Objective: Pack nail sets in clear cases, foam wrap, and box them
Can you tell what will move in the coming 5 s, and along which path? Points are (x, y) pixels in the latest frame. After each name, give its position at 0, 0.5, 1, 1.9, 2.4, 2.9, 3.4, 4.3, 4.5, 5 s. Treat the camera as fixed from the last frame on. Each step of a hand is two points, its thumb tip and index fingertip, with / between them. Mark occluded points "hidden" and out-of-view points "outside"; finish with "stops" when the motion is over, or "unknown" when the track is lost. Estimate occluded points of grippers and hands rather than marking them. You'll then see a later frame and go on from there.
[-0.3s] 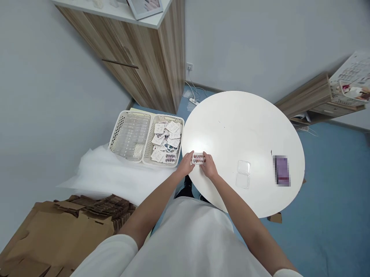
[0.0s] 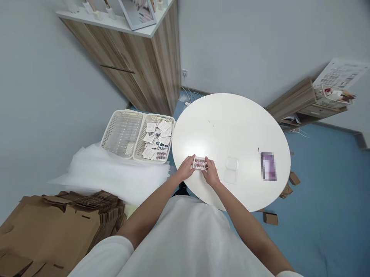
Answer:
clear plastic hinged case: (231, 171) (231, 171) (231, 171) (231, 171) (232, 172) (233, 174) (238, 177) (238, 185) (240, 184) (243, 186)
card of press-on nails: (199, 163) (231, 178) (232, 176) (231, 176) (231, 176) (233, 178) (237, 183) (238, 186) (240, 185) (243, 187)
left hand: (194, 169)/(197, 155) (224, 184)/(228, 171) (226, 183)/(228, 170) (226, 184)/(227, 169) (224, 179)/(223, 173) (225, 179)/(224, 172) (231, 181)/(227, 174) (229, 183)/(228, 177) (232, 182)/(231, 177) (235, 185)/(232, 179)
right hand: (203, 171)/(205, 156) (234, 185)/(235, 172) (234, 184)/(234, 171) (235, 183)/(233, 171) (237, 182)/(235, 172) (240, 181)/(237, 172) (248, 180)/(242, 176) (249, 182)/(246, 177) (250, 183)/(247, 178) (251, 185)/(247, 178)

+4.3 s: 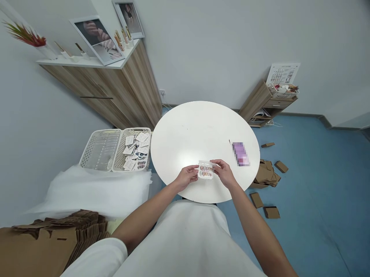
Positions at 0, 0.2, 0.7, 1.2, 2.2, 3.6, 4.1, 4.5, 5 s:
clear plastic hinged case: (206, 170) (207, 169) (209, 170) (210, 168) (211, 165) (164, 155) stops
card of press-on nails: (206, 172) (207, 170) (209, 171) (210, 168) (211, 165) (165, 157) stops
left hand: (199, 171)/(200, 167) (200, 169)/(201, 166) (202, 171)/(202, 168) (205, 171)/(203, 165) (206, 171)/(204, 163) (164, 162)/(158, 156) (162, 163)/(157, 156) (158, 173)/(153, 166) (141, 203)/(134, 199)
right hand: (214, 166)/(213, 163) (216, 166)/(214, 164) (217, 168)/(214, 164) (217, 170)/(217, 165) (217, 170)/(218, 163) (168, 160)/(168, 154) (166, 160)/(169, 153) (167, 161)/(169, 152) (147, 189)/(145, 184)

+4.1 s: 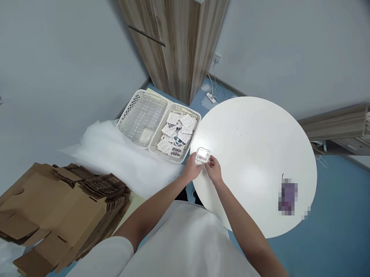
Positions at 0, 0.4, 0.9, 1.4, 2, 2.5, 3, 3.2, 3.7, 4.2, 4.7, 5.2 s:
white foam wrap sheet: (124, 158) (124, 158) (124, 158) (124, 158) (122, 164) (121, 166) (122, 168) (118, 169) (138, 168) (228, 184) (243, 187) (243, 181)
left hand: (200, 165)/(197, 153) (194, 177)/(191, 166) (166, 196)/(160, 186) (156, 187)/(150, 176) (148, 182)/(147, 174) (145, 178)/(145, 172) (139, 182)/(145, 185) (139, 184)/(145, 182) (158, 184)/(152, 175) unknown
right hand: (206, 164)/(210, 155) (210, 170)/(214, 159) (178, 188)/(175, 179) (155, 178)/(155, 165) (145, 170)/(148, 167) (148, 180)/(146, 172) (152, 175)/(155, 162) (141, 185)/(144, 169) (184, 175)/(178, 173) (264, 210)/(261, 200) (259, 219)/(258, 208) (250, 221)/(254, 208)

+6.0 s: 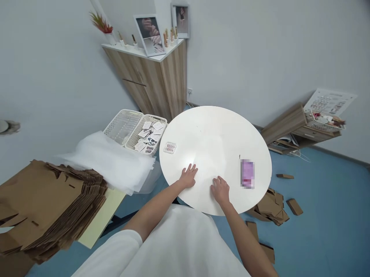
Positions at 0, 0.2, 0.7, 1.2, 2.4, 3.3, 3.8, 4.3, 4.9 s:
clear plastic hinged case: (170, 148) (170, 148) (169, 148) (182, 153) (206, 178) stops
card of press-on nails: (170, 148) (170, 148) (169, 148) (182, 153) (205, 178) stops
left hand: (192, 181)/(198, 170) (185, 169)/(185, 160) (164, 154)/(164, 148) (174, 160)/(176, 152) (198, 190)/(201, 177) (200, 186)/(203, 183) (200, 187)/(204, 181) (201, 186)/(204, 181) (200, 182)/(204, 178)
right hand: (213, 187)/(213, 180) (203, 176)/(203, 170) (173, 160)/(175, 150) (184, 167)/(186, 156) (206, 193)/(207, 182) (204, 191)/(207, 183) stops

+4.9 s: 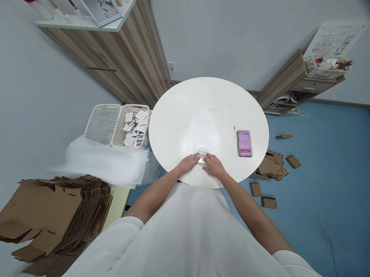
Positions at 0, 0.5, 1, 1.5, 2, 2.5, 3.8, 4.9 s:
clear plastic hinged case: (203, 157) (202, 157) (202, 158) (202, 161) (201, 164) hidden hidden hidden
white foam wrap sheet: (202, 143) (202, 143) (202, 143) (202, 143) (200, 147) (201, 145) (196, 150) (198, 151)
right hand: (204, 167)/(204, 160) (207, 161)/(206, 162) (206, 167)/(206, 162) (205, 171)/(203, 168) (206, 172)/(201, 167) (206, 165)/(202, 162) (204, 160)/(203, 159) (204, 160)/(204, 161)

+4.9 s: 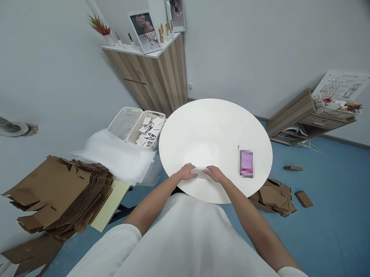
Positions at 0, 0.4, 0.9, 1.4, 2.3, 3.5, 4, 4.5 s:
left hand: (197, 174)/(197, 172) (189, 168)/(186, 168) (188, 169)/(185, 168) (195, 170)/(196, 165) (202, 172)/(208, 168) (195, 171)/(185, 165) (199, 171)/(197, 172) (205, 179)/(208, 176)
right hand: (205, 171)/(205, 172) (211, 169)/(211, 168) (217, 172)/(215, 168) (216, 173)/(219, 166) (215, 166)/(217, 163) (206, 174)/(206, 164) (203, 175)/(203, 167) (207, 169)/(206, 167)

